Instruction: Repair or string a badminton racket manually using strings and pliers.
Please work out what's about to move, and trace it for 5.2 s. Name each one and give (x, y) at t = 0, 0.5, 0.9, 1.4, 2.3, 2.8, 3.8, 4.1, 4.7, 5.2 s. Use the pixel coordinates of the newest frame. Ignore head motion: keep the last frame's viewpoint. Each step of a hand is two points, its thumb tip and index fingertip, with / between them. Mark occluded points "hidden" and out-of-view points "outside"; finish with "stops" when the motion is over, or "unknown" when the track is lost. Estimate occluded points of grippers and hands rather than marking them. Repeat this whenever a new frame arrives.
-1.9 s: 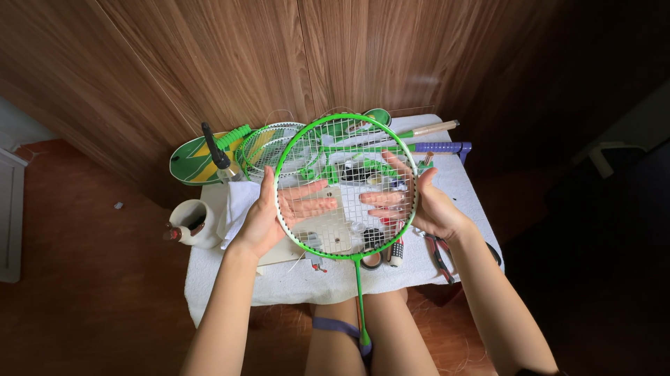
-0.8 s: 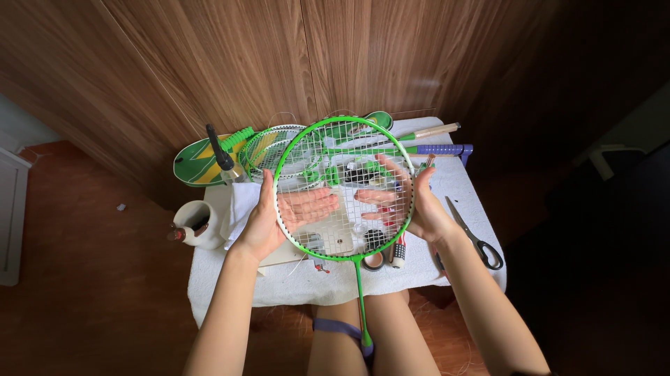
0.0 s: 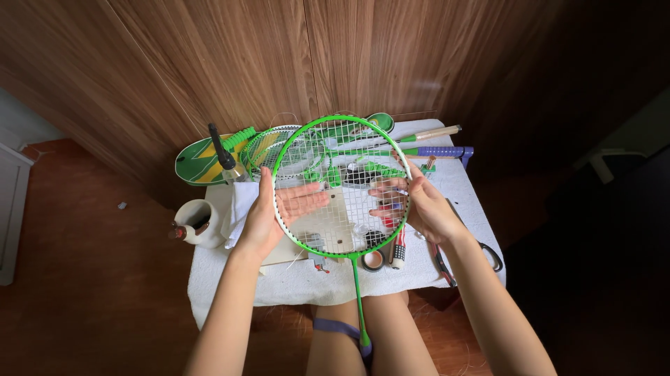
right hand: (420, 175)/(395, 154) (421, 168)/(387, 160) (424, 164)/(376, 164) (425, 165)/(375, 164) (429, 164)/(369, 167) (430, 166)/(365, 164) (426, 169)/(374, 164) (424, 174)/(379, 162) (422, 174)/(388, 155) (431, 166)/(371, 169)

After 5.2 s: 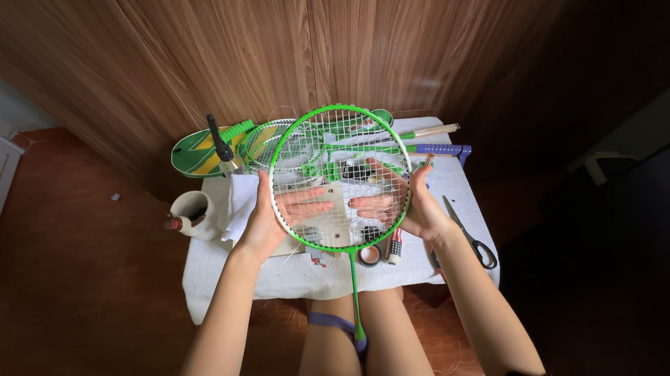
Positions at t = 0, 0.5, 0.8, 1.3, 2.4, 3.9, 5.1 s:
left hand: (261, 172)/(323, 193) (263, 173)/(323, 196) (262, 171)/(322, 196) (263, 172)/(320, 196) (268, 175)/(334, 193) (264, 175)/(332, 198) (279, 201)/(323, 203)
right hand: (431, 163)/(370, 165) (427, 168)/(381, 159) (426, 170)/(388, 156) (416, 174)/(396, 157) (427, 167)/(379, 163) (428, 173)/(374, 167) (426, 176)/(374, 175)

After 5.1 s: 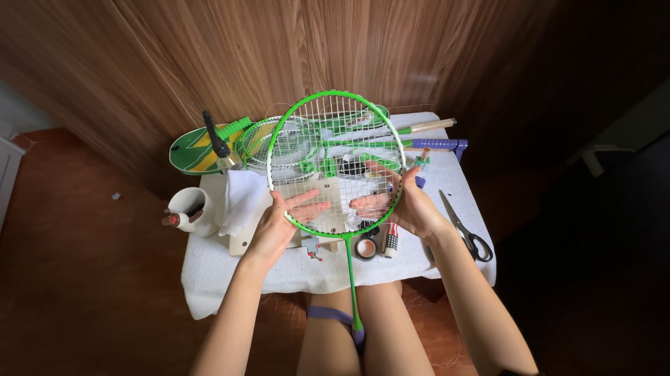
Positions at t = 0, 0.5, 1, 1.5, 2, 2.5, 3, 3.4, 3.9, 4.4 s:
right hand: (418, 165)/(368, 166) (421, 165)/(377, 162) (421, 168)/(375, 162) (417, 172)/(382, 159) (417, 172)/(381, 159) (417, 171)/(373, 169) (416, 169)/(376, 166) (412, 175)/(391, 165) (420, 172)/(380, 168) (415, 172)/(372, 169)

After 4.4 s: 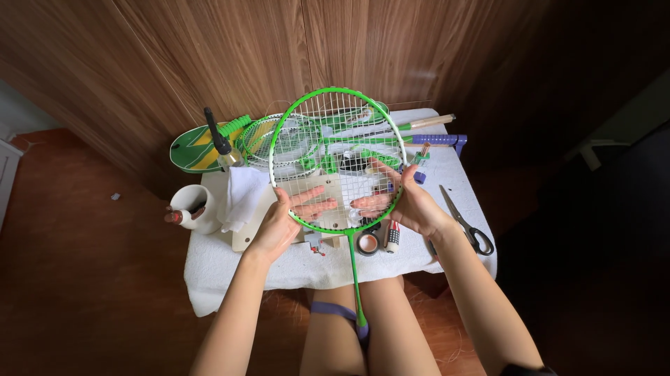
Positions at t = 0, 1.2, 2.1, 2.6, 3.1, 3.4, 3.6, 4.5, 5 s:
right hand: (414, 163)/(372, 162) (407, 172)/(386, 162) (414, 171)/(381, 166) (408, 172)/(384, 164) (411, 170)/(377, 164) (414, 166)/(367, 167) (414, 165)/(368, 167) (414, 168)/(376, 167) (411, 169)/(387, 166)

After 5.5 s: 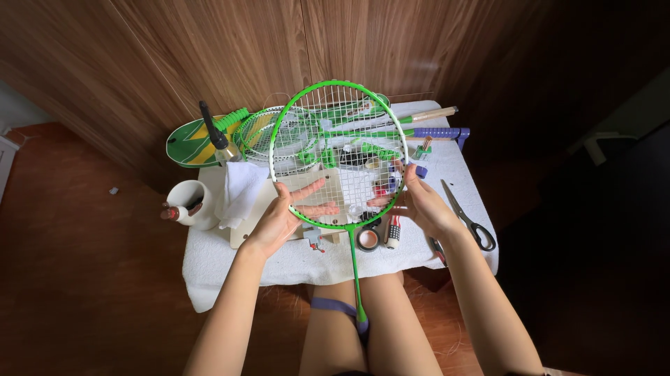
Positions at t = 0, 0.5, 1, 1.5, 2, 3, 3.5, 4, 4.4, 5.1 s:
green and white badminton racket: (339, 156) (340, 155) (337, 153) (336, 153) (352, 148) (320, 184) (317, 179) (313, 180) (306, 181) (274, 195)
red and black pliers: (433, 241) (433, 241) (433, 241) (433, 241) (433, 241) (433, 241) (433, 241) (433, 241) (433, 241) (436, 214)
left hand: (278, 181)/(325, 182) (280, 180)/(327, 182) (280, 180)/(332, 183) (278, 182)/(331, 185) (312, 237)/(315, 229) (344, 249)/(354, 250) (329, 242)/(343, 249) (324, 241)/(335, 244) (325, 240)/(341, 247) (314, 248)/(326, 255)
right hand: (412, 166)/(390, 164) (413, 166)/(391, 166) (413, 162)/(373, 168) (414, 163)/(370, 168) (355, 244)/(346, 229) (364, 257)/(357, 245) (401, 235)/(392, 233) (384, 238)/(384, 249) (403, 240)/(395, 240) (435, 218)/(450, 222)

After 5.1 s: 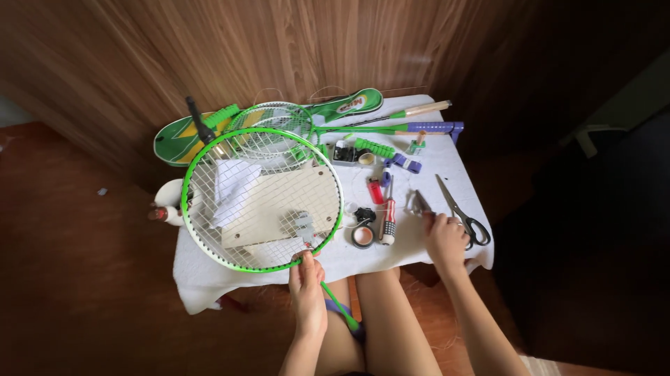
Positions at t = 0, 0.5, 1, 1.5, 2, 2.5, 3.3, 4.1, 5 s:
green and white badminton racket: (263, 200) (253, 206) (256, 213) (301, 236) (298, 236) (292, 189) (289, 202) (336, 177) (333, 165)
red and black pliers: (429, 218) (371, 271) (352, 270) (365, 262) (358, 260) (375, 263) (419, 224) (423, 232) (423, 232)
left hand: (305, 253)/(317, 260) (301, 258)/(313, 258) (304, 264)/(316, 267) (332, 276)/(342, 286) (333, 276)/(349, 277) (313, 248)/(329, 264) (302, 242)/(313, 265) (334, 227)/(363, 235) (358, 251)/(351, 228)
right hand: (428, 219)/(443, 223) (389, 282)/(375, 280) (362, 285)/(349, 284) (370, 276)/(367, 286) (364, 275)/(359, 280) (382, 280)/(370, 285) (410, 236)/(421, 227) (354, 253)/(353, 252) (371, 236)/(366, 227)

